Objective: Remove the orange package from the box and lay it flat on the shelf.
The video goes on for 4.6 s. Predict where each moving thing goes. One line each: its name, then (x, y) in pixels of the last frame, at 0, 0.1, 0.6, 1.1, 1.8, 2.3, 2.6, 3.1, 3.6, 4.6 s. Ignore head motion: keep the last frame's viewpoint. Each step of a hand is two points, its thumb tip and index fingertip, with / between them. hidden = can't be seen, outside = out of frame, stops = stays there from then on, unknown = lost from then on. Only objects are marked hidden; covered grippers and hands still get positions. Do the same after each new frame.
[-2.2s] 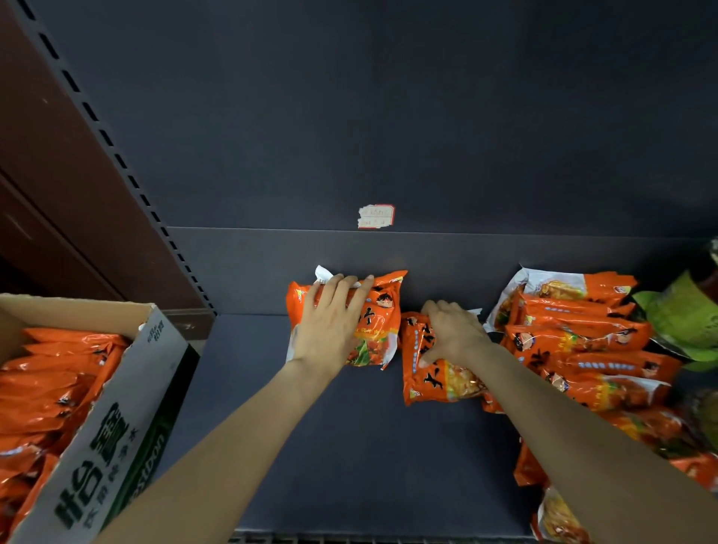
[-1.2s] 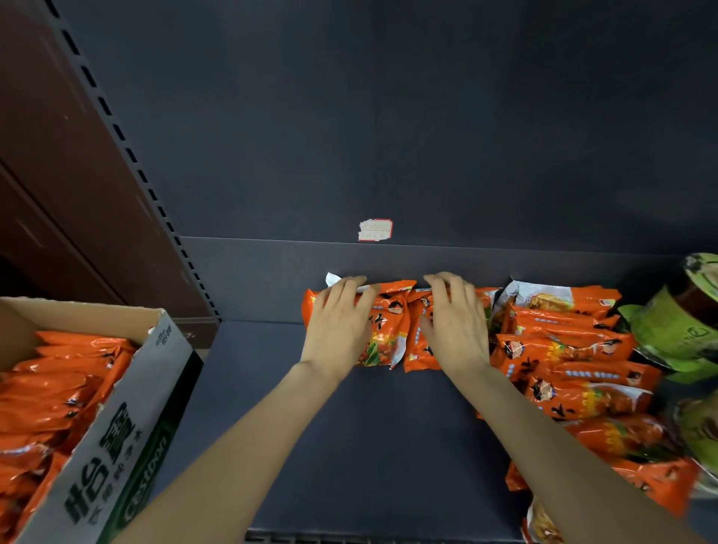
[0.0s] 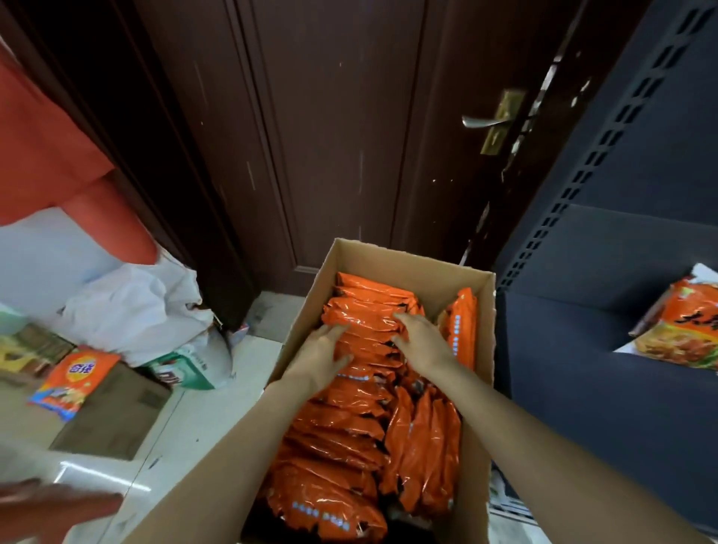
orange noodle packet: (368, 306) (365, 308) (374, 301) (378, 303) (421, 268) outside outside outside outside outside
orange noodle packet: (361, 322) (361, 322) (368, 333) (372, 341) (395, 312) outside outside outside outside outside
left hand: (351, 352)/(349, 318) (350, 353)/(349, 321) (353, 336)/(356, 314) (356, 336)/(359, 332) (388, 270)/(385, 266) outside outside outside outside outside
right hand: (392, 334)/(393, 310) (394, 331)/(393, 318) (421, 287)/(413, 291) (425, 290)/(417, 293) (466, 249)/(459, 256) outside outside outside outside outside

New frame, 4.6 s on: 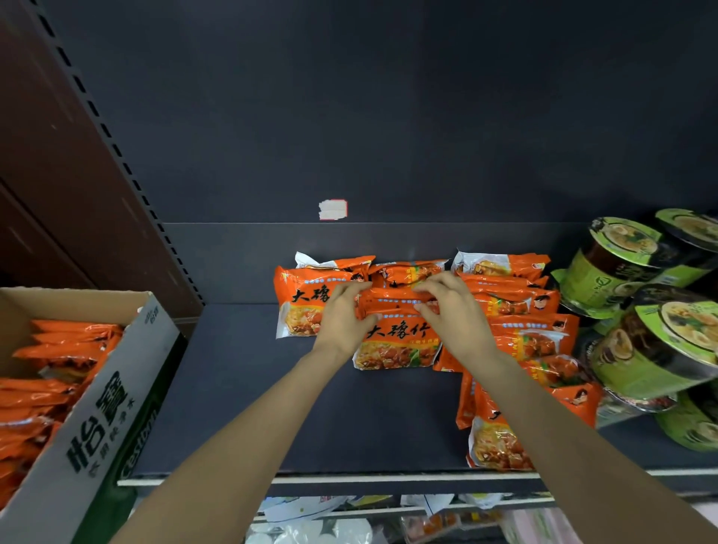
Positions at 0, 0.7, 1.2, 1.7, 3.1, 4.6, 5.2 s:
orange noodle packet: (397, 339) (399, 337) (392, 332) (394, 332) (406, 317) stops
orange noodle packet: (146, 358) (146, 358) (146, 358) (146, 358) (146, 358) (124, 359) (27, 318)
orange noodle packet: hidden hidden hidden hidden (93, 356) (106, 344) outside
left hand: (380, 315)/(371, 281) (297, 340)/(303, 312) (364, 320)/(357, 276) (370, 315)/(368, 276) (80, 344)/(87, 325) (89, 364)/(104, 355) outside
right hand: (417, 302)/(413, 286) (372, 333)/(359, 299) (397, 314)/(404, 278) (402, 312)/(403, 282) (92, 349)/(145, 307) (93, 360)/(114, 320) outside

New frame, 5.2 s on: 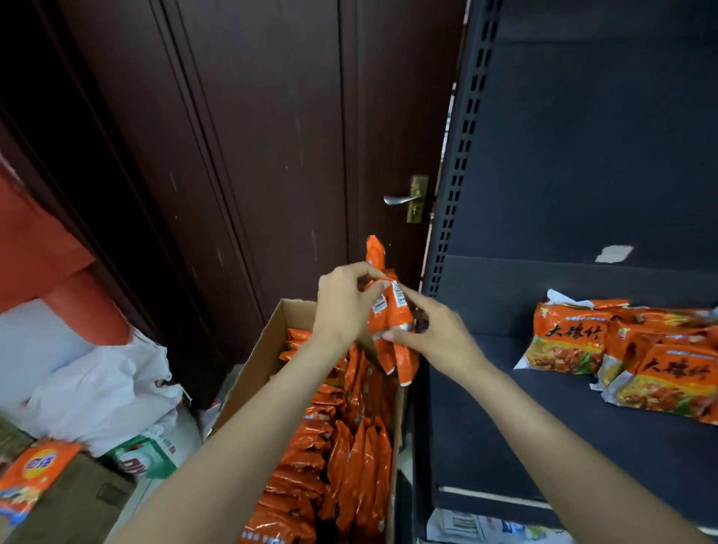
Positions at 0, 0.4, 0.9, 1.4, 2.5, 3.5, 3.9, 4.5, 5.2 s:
orange noodle packet: (402, 331) (654, 376) outside outside (706, 410) outside outside hidden hidden
orange noodle packet: (379, 305) (602, 350) (693, 488) (693, 488) (682, 467) (687, 411) (703, 408) stops
left hand: (386, 277)/(390, 277) (627, 325)/(625, 311) outside (705, 379)/(688, 363) (651, 459)/(656, 456) (690, 390)/(662, 359) (596, 381)/(588, 363) (291, 370)/(292, 355) (296, 363)/(302, 347)
right hand: (375, 334)/(390, 281) (634, 373)/(624, 349) outside outside outside outside (633, 389)/(615, 363) (342, 364)/(339, 342) (339, 355)/(341, 346)

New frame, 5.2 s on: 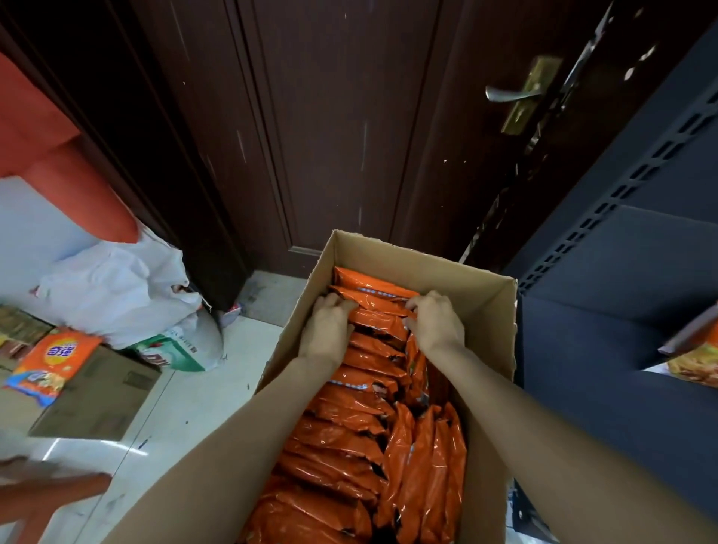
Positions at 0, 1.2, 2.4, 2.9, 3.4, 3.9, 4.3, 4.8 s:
orange noodle packet: (376, 302) outside outside outside outside stops
orange noodle packet: (374, 322) (688, 408) (701, 389) outside outside outside stops
orange noodle packet: hidden hidden hidden hidden hidden hidden (455, 370) (441, 361)
orange noodle packet: hidden hidden hidden hidden hidden hidden (434, 358) (426, 344)
left hand: (349, 316)/(357, 295) outside/(707, 313) outside outside outside (568, 363)/(572, 337) (427, 343)/(432, 328) (428, 354)/(425, 312)
right hand: (405, 313)/(407, 299) outside outside outside outside (642, 397)/(630, 352) (497, 358)/(526, 315) (495, 360)/(516, 307)

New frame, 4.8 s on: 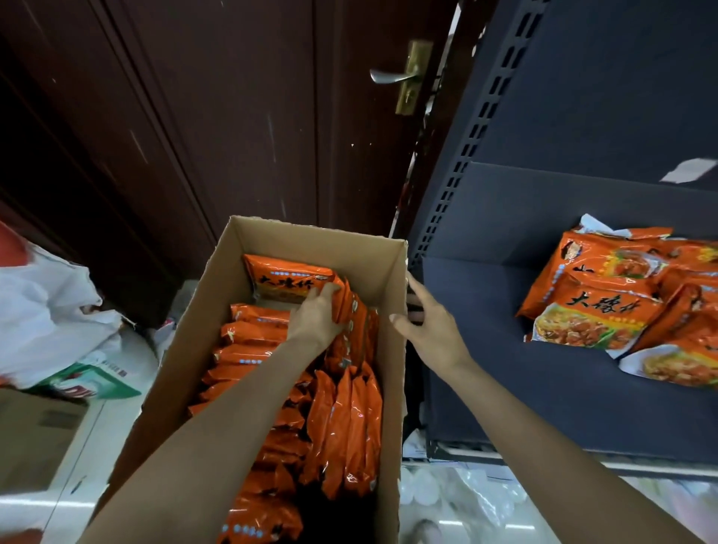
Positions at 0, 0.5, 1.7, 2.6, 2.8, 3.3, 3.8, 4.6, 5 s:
orange noodle packet: (356, 328) (354, 312) (657, 369) (619, 352) (625, 366) (598, 360) (567, 377) (553, 330) (561, 337)
orange noodle packet: (340, 314) (336, 294) (637, 356) (584, 381) (590, 384) (589, 407) (541, 372) (492, 276) (503, 255)
left hand: (343, 322)/(336, 285) (333, 289)/(340, 257) (659, 324)/(676, 292) (617, 343)/(598, 304) (607, 362)/(608, 322) (597, 377)/(597, 328) (535, 354)/(515, 333) (484, 266)/(463, 257) (499, 234)/(477, 214)
right hand: (390, 313)/(403, 263) (381, 304)/(399, 259) outside (683, 342)/(679, 306) (691, 369)/(701, 309) (712, 420)/(683, 378) (654, 392)/(644, 369) (581, 298)/(590, 260) (567, 254)/(583, 212)

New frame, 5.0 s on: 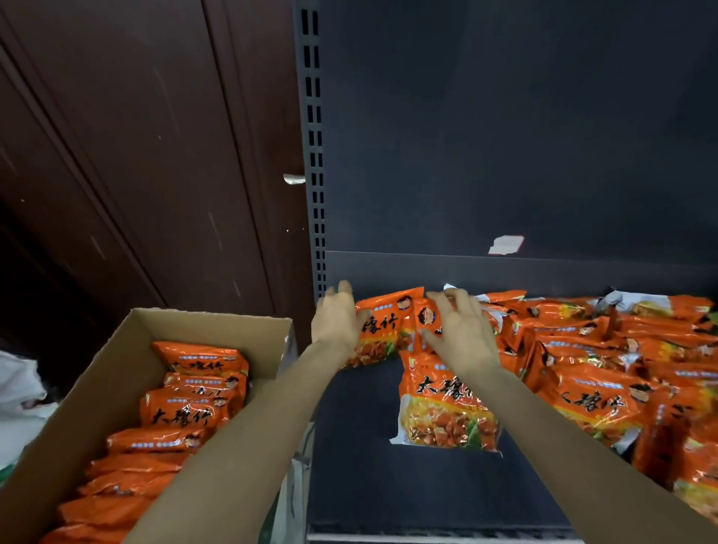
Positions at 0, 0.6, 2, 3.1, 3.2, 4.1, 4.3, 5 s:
orange noodle packet: (201, 360) (201, 360) (170, 367) (296, 347) (320, 346) (366, 356) (370, 352) (357, 350)
left hand: (366, 309)/(348, 292) (298, 336)/(299, 316) (86, 379)/(102, 355) (260, 316)/(260, 305) (293, 319)/(291, 311) (327, 378)/(328, 329) (339, 373)/(331, 320) (193, 388)/(197, 366)
right hand: (421, 324)/(431, 285) (350, 333)/(348, 310) (204, 361)/(200, 371) (361, 346)/(383, 300) (395, 359)/(416, 311) (395, 386)/(400, 342) (405, 387)/(402, 341) (282, 387)/(282, 350)

